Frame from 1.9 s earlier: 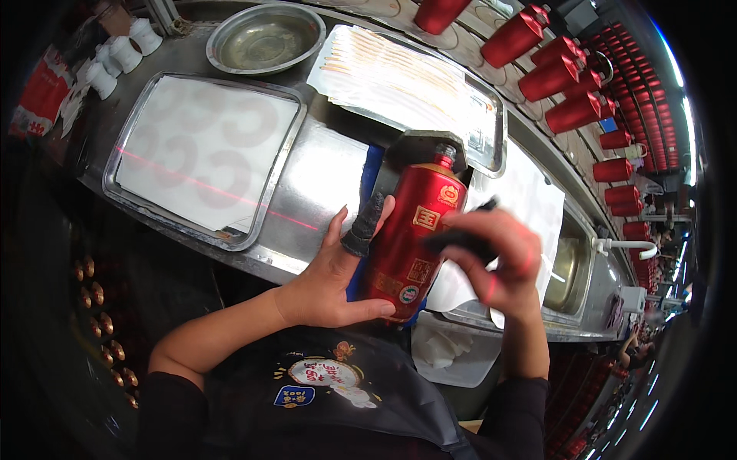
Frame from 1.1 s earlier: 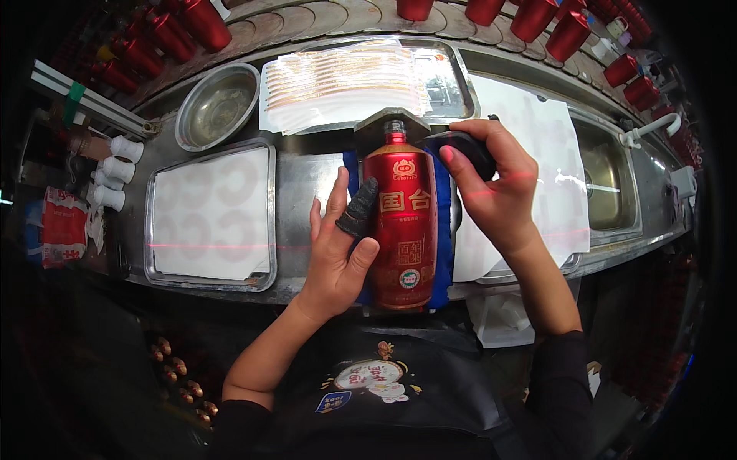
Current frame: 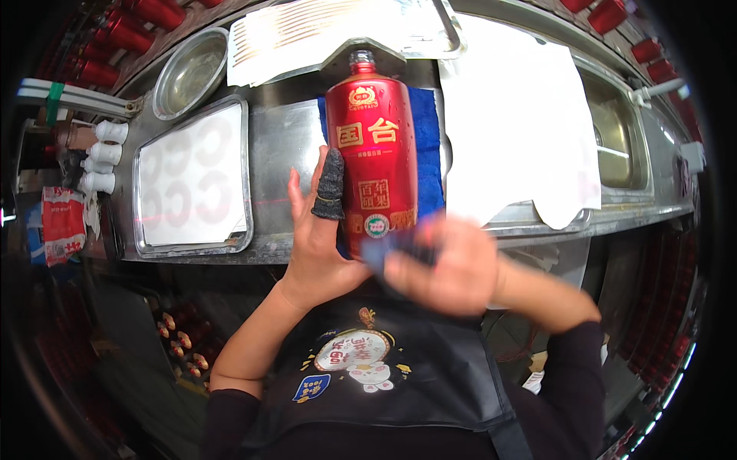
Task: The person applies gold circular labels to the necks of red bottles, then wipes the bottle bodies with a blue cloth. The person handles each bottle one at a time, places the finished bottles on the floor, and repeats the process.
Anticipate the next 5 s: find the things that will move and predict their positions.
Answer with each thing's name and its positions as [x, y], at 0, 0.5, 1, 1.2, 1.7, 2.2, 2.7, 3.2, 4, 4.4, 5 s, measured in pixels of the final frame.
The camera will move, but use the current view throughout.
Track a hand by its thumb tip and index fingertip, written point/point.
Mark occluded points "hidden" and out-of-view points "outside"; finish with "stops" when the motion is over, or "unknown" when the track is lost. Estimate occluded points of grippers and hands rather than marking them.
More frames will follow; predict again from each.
red bottle with gold lettering: [372, 163] [368, 163] [382, 161] [382, 159] [388, 153] [386, 151] [384, 161] [380, 163] [386, 160] [380, 162] [374, 163]
dark blue squeegee: [394, 250] [440, 201] [465, 167] [418, 226] [386, 258] [398, 238] [421, 276] [413, 114] [402, 242] [413, 290] [442, 214]
left hand: [392, 252]/[348, 160] [389, 258]/[347, 172] [395, 245]/[353, 162] [401, 244]/[363, 168] [404, 236]/[354, 165] [395, 230]/[351, 159] [390, 248]/[329, 157] [405, 255]/[339, 163] [390, 253]/[341, 160] [408, 257]/[362, 162] [389, 251]/[345, 165]
right hand: [398, 248]/[389, 247] [426, 197]/[445, 189] [450, 167]/[462, 162] [410, 230]/[409, 220] [398, 275]/[368, 258] [414, 257]/[386, 241] [433, 281]/[416, 278] [415, 112]/[413, 101] [408, 243]/[399, 258] [412, 295]/[414, 291] [431, 200]/[443, 201]

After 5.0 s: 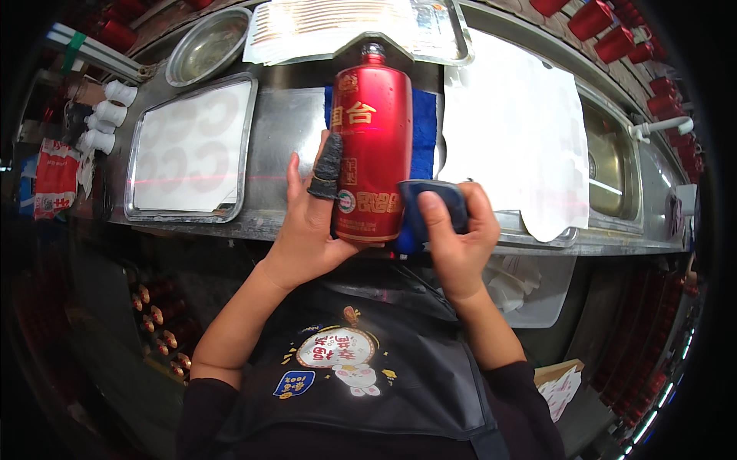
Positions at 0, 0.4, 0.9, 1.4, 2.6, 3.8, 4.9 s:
red bottle with gold lettering: [371, 152] [375, 150] [390, 143] [391, 168] [237, 407] hidden hidden
dark blue squeegee: [431, 207] [441, 219] [506, 166] [441, 257] [260, 136] [472, 276] [442, 217]
small translucent white cover sheet: [190, 149] [190, 149] [190, 149] [190, 149] [190, 149] [162, 165] [165, 158]
left hand: [374, 241]/[344, 149] [380, 261]/[344, 146] [339, 49]/[341, 81] [362, 49]/[361, 61] [229, 414]/[230, 418] [179, 211]/[175, 198] [185, 207]/[182, 197]
right hand: [422, 192]/[434, 195] [431, 198]/[442, 206] [513, 147]/[519, 121] [392, 263]/[419, 157] [240, 161]/[216, 102] [450, 227]/[425, 139] [423, 189]/[395, 118]

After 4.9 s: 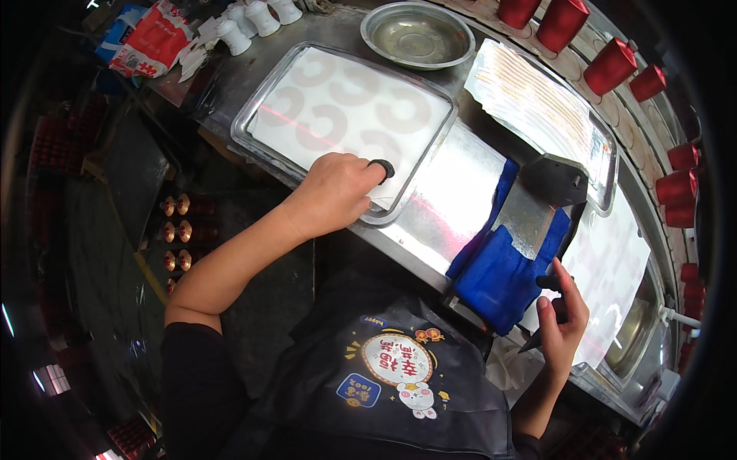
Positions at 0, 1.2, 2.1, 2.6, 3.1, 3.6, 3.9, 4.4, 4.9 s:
dark blue squeegee: [544, 328] [546, 315] [556, 387] [523, 390] [527, 314] [539, 335] stops
small translucent white cover sheet: [349, 121] [343, 11] [627, 382] [548, 356] stops
large translucent white cover sheet: [599, 274] [599, 274] [599, 274] [599, 274] [599, 274] [599, 274] [599, 274] [582, 283] [583, 281]
left hand: [361, 192]/[367, 183] outside [587, 319]/[628, 312] [512, 222]/[519, 198] [510, 263]/[522, 238] [511, 279]/[525, 259] [518, 289]/[529, 271] [521, 297]/[535, 278] [519, 296]/[533, 281]
right hand: [542, 305]/[558, 261] [550, 284]/[561, 242] [588, 370]/[594, 365] [544, 384]/[542, 384] [527, 277]/[533, 265] [529, 307]/[540, 288] [531, 312]/[539, 291] [541, 313]/[542, 299] [544, 313]/[543, 300]

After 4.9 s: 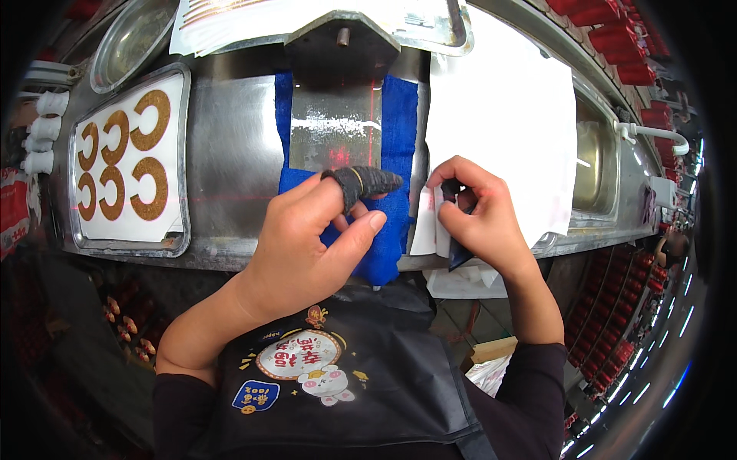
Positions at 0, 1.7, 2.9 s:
dark blue squeegee: [458, 244] [570, 166] [583, 211]
large translucent white cover sheet: [501, 132] [572, 127] hidden
left hand: [367, 220]/[380, 188] [319, 178]/[325, 158] outside
right hand: [447, 207]/[435, 191] [587, 128]/[585, 123] [580, 204]/[591, 196]

